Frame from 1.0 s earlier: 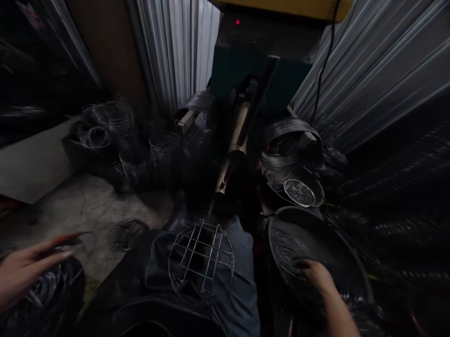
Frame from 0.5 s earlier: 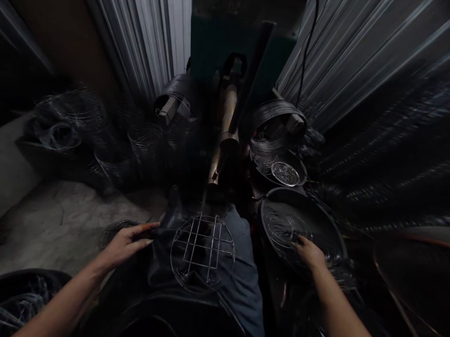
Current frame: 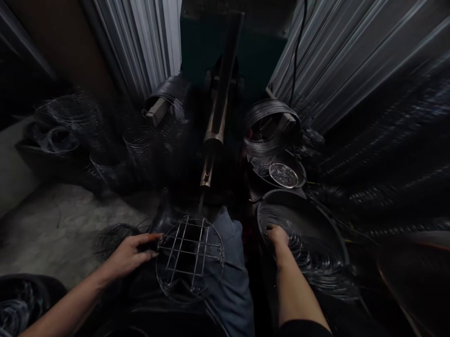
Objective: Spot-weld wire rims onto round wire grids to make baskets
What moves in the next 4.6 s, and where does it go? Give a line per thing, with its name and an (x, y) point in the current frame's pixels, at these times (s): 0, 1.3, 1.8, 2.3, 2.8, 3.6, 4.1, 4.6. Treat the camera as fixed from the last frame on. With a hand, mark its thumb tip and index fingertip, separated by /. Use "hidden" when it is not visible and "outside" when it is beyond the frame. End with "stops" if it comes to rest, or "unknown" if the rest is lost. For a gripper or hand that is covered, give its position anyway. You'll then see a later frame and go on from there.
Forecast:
round wire grid basket: (190, 256) (197, 255) (201, 257) (206, 250) (211, 251) (211, 251) (209, 252) (204, 255)
large wire ring: hidden (272, 123) (239, 191) (203, 265) (205, 264) (204, 278) (207, 276) (206, 281)
thin wire ring: (130, 249) (134, 242) (138, 241) (142, 240) (146, 239) (148, 240) (132, 266) (136, 263)
left hand: (159, 252)/(164, 235) (158, 251)/(169, 223) (152, 262)/(167, 229) (161, 235)/(170, 226) (177, 234)/(187, 216) (176, 240)/(190, 218) (154, 288)/(177, 225) (153, 270)/(173, 228)
right hand: (264, 228)/(268, 228) (288, 115)/(296, 114) unknown

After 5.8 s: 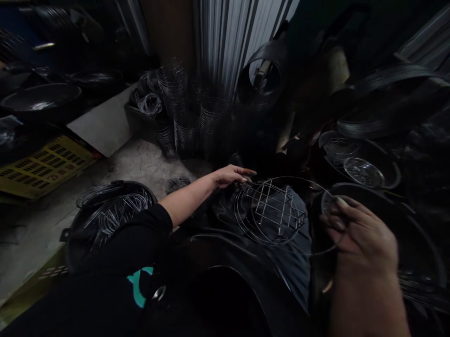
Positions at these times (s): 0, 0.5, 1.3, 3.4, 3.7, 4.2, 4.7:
large wire ring: (295, 216) (275, 208) (268, 214) (271, 212) (268, 213) (267, 217) (266, 213)
left hand: (245, 183)/(255, 174) (255, 183)/(264, 171) (239, 199)/(267, 178) (256, 186)/(266, 165) (256, 186)/(264, 169) (257, 190)/(258, 175) (255, 189)/(255, 174)
right hand: (329, 204)/(335, 199) (306, 204)/(305, 199) (296, 232)/(298, 210) unknown

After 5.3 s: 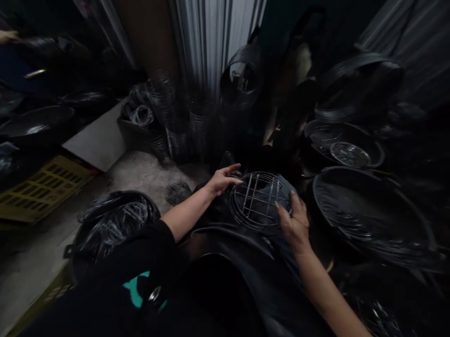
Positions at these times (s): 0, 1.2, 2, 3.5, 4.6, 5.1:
round wire grid basket: (257, 198) (262, 194) (260, 194) (256, 169) (260, 162) (265, 153)
short wire pieces: hidden hidden hidden (310, 191) (264, 170) (264, 162)
left hand: (243, 182)/(241, 165) (254, 194)/(257, 169) (253, 197)/(255, 168) (249, 181)/(249, 146) (254, 174)/(253, 143) (261, 165)/(256, 136)
right hand: (276, 202)/(289, 190) (346, 258)/(342, 260) (334, 281)/(334, 285) (316, 194)/(315, 187) (264, 174)/(257, 176) (271, 164)/(263, 162)

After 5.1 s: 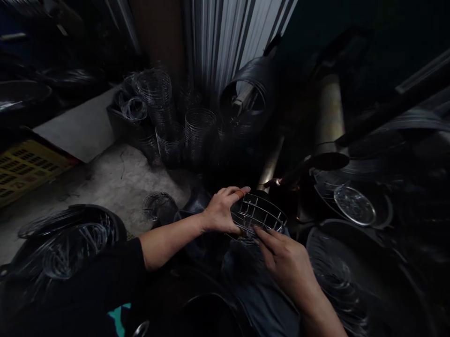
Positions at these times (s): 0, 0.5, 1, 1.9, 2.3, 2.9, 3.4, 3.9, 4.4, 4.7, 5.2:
round wire grid basket: (257, 216) (271, 197) (273, 191) (268, 184) (254, 205) (262, 211) (271, 195) (269, 189) (269, 181) (268, 183) (248, 218)
short wire pieces: (254, 229) (267, 205) (270, 196) (269, 226) (251, 241) (260, 223) (269, 202) (273, 190) (272, 213) (268, 216) (245, 237)
left hand: (250, 235)/(251, 189) (258, 209)/(259, 169) (259, 202)/(260, 163) (251, 203)/(237, 160) (238, 215)/(238, 176) (248, 224)/(249, 185) (257, 208)/(254, 170) (259, 199)/(254, 163) (258, 191)/(251, 153) (250, 198)/(240, 171) (236, 227)/(238, 190)
right hand: (261, 238)/(254, 227) (275, 210)/(267, 204) (275, 199)/(269, 194) (270, 234)/(265, 223) (259, 249)/(249, 239) (270, 230)/(261, 221) (276, 205)/(270, 199) (279, 195)/(275, 187) (275, 219)/(270, 209) (276, 223)/(270, 208) (249, 241)/(240, 235)

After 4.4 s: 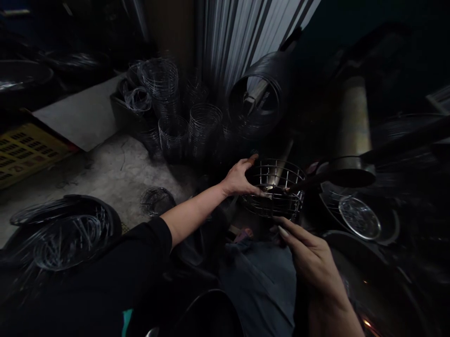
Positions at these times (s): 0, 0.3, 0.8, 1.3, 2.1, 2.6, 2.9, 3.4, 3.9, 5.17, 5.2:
round wire grid basket: (274, 188) (273, 190) (250, 226) (265, 221) (275, 201) (275, 192) (274, 190) (265, 211) (258, 227) (276, 203) (276, 204)
short wire pieces: (276, 224) (272, 227) (246, 248) (261, 232) (275, 206) (280, 206) (269, 220) (245, 256) (252, 235) (273, 211) (273, 211)
left hand: (262, 198)/(257, 156) (253, 203)/(243, 173) (236, 234)/(241, 195) (250, 228)/(254, 189) (259, 205)/(262, 171) (264, 199)/(263, 162) (261, 200)/(255, 156) (244, 221)/(246, 177) (242, 240)/(253, 192) (261, 212)/(271, 175) (261, 212)/(271, 175)
right hand: (279, 231)/(275, 219) (281, 236)/(275, 219) (250, 254)/(241, 245) (270, 240)/(260, 229) (281, 209)/(275, 203) (291, 219)/(292, 205) (275, 228)/(267, 216) (252, 264)/(245, 248) (259, 245)/(252, 230) (280, 215)/(273, 208) (280, 214)/(273, 208)

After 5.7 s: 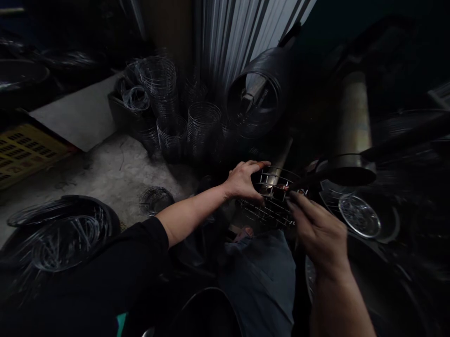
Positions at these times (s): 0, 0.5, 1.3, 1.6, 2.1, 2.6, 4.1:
round wire grid basket: (274, 195) (272, 189) (262, 219) (273, 214) (277, 202) (277, 194) (257, 233)
short wire pieces: (288, 198) (279, 224) (253, 228) (264, 224) (273, 211) hidden (252, 244)
left hand: (265, 201)/(271, 163) (254, 204)/(246, 160) (249, 234)/(252, 187) (258, 227)/(262, 181) (265, 213)/(266, 172) (271, 202)/(268, 163) (247, 247)/(256, 198)
right hand: (292, 206)/(289, 193) (277, 234)/(277, 216) (260, 237)/(254, 222) (273, 229)/(265, 221) (278, 213)/(272, 207) unknown

